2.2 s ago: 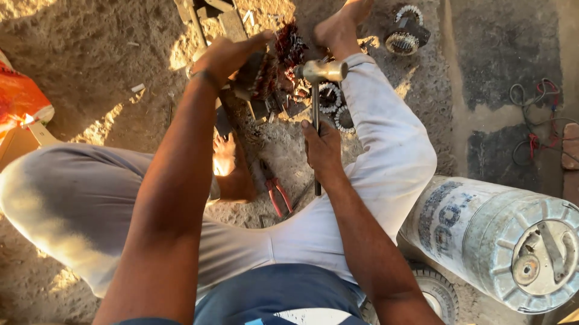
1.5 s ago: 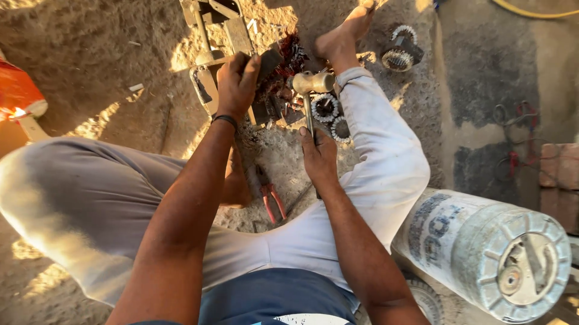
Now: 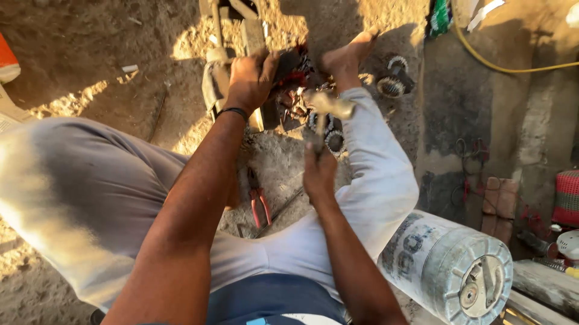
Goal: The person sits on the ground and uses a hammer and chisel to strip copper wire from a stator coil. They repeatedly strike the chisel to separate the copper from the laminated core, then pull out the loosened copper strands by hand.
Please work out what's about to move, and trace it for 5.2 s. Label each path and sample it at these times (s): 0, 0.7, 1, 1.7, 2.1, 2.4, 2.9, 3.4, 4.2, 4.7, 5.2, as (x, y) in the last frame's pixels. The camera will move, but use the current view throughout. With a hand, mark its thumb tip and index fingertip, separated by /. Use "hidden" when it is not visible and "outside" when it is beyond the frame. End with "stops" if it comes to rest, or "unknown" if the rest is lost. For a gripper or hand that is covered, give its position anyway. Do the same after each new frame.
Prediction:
ball-peen hammer: (320, 132) (321, 122) (475, 141) (491, 131) (333, 102) (451, 135) (402, 92) (306, 118) (317, 130) (315, 130) (354, 109)
laminated stator with copper windings: (283, 66) (276, 65) (275, 68) (268, 64) (264, 62) (268, 65) (262, 63) (262, 63) (251, 59) (257, 64) (253, 62)
left hand: (272, 58)/(269, 59) (268, 52)/(261, 50) (263, 52)/(258, 52) (254, 48)/(255, 60) (252, 44)/(253, 51) (253, 49)/(253, 55) (251, 44)/(248, 48) (247, 51)/(250, 37) (261, 48)/(240, 51) (265, 66)/(257, 58) (251, 32)/(241, 59)
right hand: (308, 138)/(309, 135) (308, 132)/(312, 140) (556, 164)/(538, 141) (566, 173)/(537, 155) (322, 129)/(318, 136) (509, 170)/(476, 156) (392, 119)/(383, 123) (299, 137)/(298, 147) (307, 138)/(307, 150) (307, 140)/(303, 150) (340, 129)/(332, 136)

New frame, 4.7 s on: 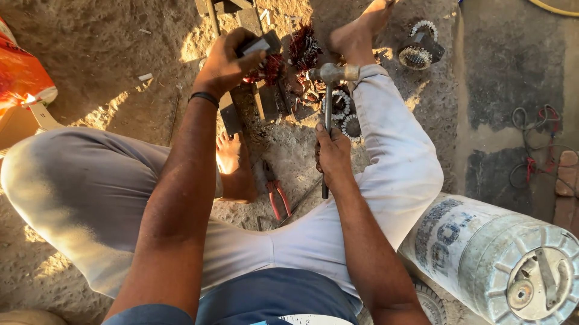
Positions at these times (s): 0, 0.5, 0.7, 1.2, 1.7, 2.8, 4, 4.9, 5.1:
ball-peen hammer: (327, 116) (356, 87) (335, 86) (360, 87) (337, 100) (319, 101) (435, 70) (497, 148) (319, 118)
laminated stator with copper windings: (256, 54) (255, 52) (268, 59) (279, 57) (280, 52) (279, 53) (281, 54) (289, 54) (291, 55)
left hand: (263, 54)/(257, 47) (248, 22)/(243, 52) (272, 34)/(261, 56) (260, 28)/(255, 61) (255, 24)/(258, 56) (261, 21)/(260, 56) (246, 23)/(253, 51) (248, 58)/(263, 31) (258, 56)/(264, 27)
right hand: (319, 127)/(317, 138) (341, 111)/(336, 121) (315, 122)/(315, 113) (344, 113)/(339, 129) (335, 124)/(328, 130) (304, 111)/(308, 125) (417, 119)/(403, 121) (407, 124)/(390, 112) (316, 126)/(318, 126)

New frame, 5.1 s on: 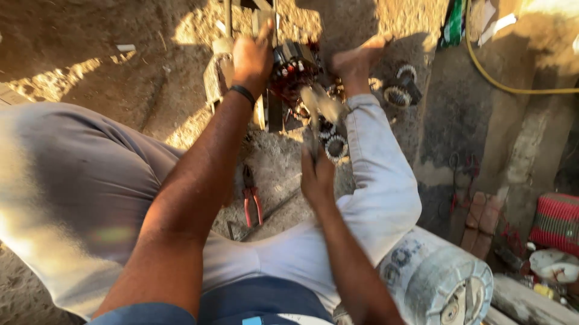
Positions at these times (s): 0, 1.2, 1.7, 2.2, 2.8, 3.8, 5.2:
ball-peen hammer: (315, 134) (378, 138) (313, 141) (314, 138) (312, 139) (442, 198) (414, 119)
laminated stator with copper windings: (290, 61) (287, 58) (285, 58) (269, 59) (256, 65) (296, 67) (291, 63)
left hand: (256, 53)/(269, 26) (266, 22)/(260, 23) (308, 40)/(277, 45) (288, 46)/(276, 46) (279, 55)/(247, 56) (305, 45)/(292, 66) (287, 32)/(273, 53)
right hand: (312, 141)/(312, 140) (329, 134)/(323, 142) (302, 151)/(302, 163) (302, 148)/(301, 160) (301, 149)/(300, 159) (450, 181)/(444, 185) (395, 149)/(382, 154)

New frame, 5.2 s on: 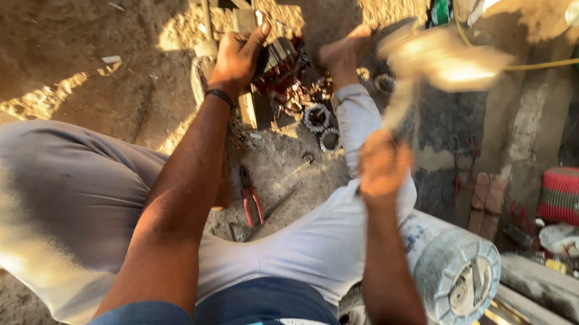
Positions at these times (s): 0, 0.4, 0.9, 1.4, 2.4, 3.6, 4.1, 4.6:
ball-peen hammer: (401, 104) (399, 133) (370, 136) (335, 127) (565, 143) (443, 160) (348, 115) (305, 123)
laminated stator with copper windings: (274, 60) (272, 50) (291, 69) (266, 66) (274, 61) (272, 64) (266, 59) (267, 61)
left hand: (265, 29)/(255, 51) (287, 43)/(274, 55) (288, 52)/(278, 50) (249, 34)/(247, 60) (256, 41)/(252, 49) (252, 42)/(251, 45) (248, 32)/(246, 43) (254, 44)/(252, 40)
right hand: (384, 136)/(372, 143) (369, 150)/(357, 168) (354, 152)/(343, 169) (318, 140)/(313, 158) outside/(578, 251) (507, 198)/(493, 179) (333, 147)/(331, 148) (316, 142)/(315, 146)

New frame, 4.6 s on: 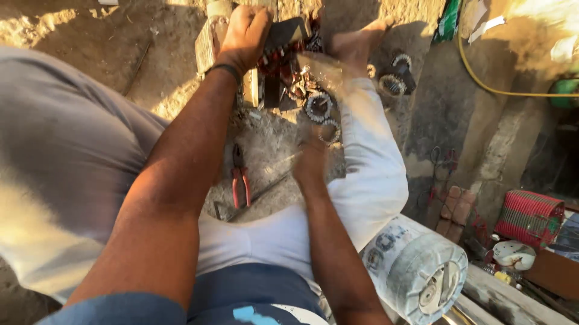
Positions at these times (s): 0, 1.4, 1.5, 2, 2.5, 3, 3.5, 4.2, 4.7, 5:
ball-peen hammer: (318, 108) (300, 115) (305, 111) (314, 110) (441, 165) (341, 101) (305, 107) (297, 104) (302, 101) (423, 143)
laminated stator with copper windings: (283, 38) (267, 31) (269, 37) (289, 23) (280, 39) (288, 39) (293, 47) (275, 35) (296, 33) (287, 27)
left hand: (273, 16)/(271, 11) outside (298, 15)/outside outside (267, 14)/(264, 10) (277, 11)/(264, 1) (298, 11)/(279, 35) (292, 7)/outside (303, 11)/(290, 17) outside/(277, 14)
right hand: (327, 129)/(323, 134) (294, 133)/(296, 150) (299, 132)/(298, 150) (303, 130)/(301, 150) (384, 161)/(358, 166) (322, 129)/(314, 134) (294, 127)/(290, 141) (289, 126)/(285, 143) (293, 121)/(290, 140) (371, 153)/(348, 154)

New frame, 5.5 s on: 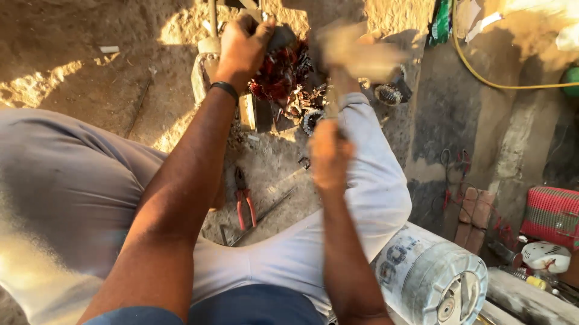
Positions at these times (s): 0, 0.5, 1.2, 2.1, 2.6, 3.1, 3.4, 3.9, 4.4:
ball-peen hammer: (335, 99) (294, 123) (295, 123) (295, 128) (274, 124) (311, 134) (281, 125) stops
laminated stator with copper windings: (275, 47) (280, 51) (291, 62) (293, 65) (264, 61) (248, 63) (247, 61) (242, 66) (234, 67)
left hand: (271, 20)/(263, 22) (279, 20)/(258, 20) (291, 36)/(274, 38) (292, 38)/(285, 39) (285, 50)/(262, 48) (248, 33)/(237, 38) (253, 35)/(240, 39) (259, 41)/(233, 38) (244, 33)/(224, 24)
right hand: (330, 136)/(318, 137) (285, 136)/(282, 150) (286, 146)/(286, 158) (290, 153)/(294, 165) (278, 149)/(281, 163) (299, 152)/(296, 167) (277, 148)/(276, 163) (274, 148)/(276, 167) (267, 147)/(274, 165)

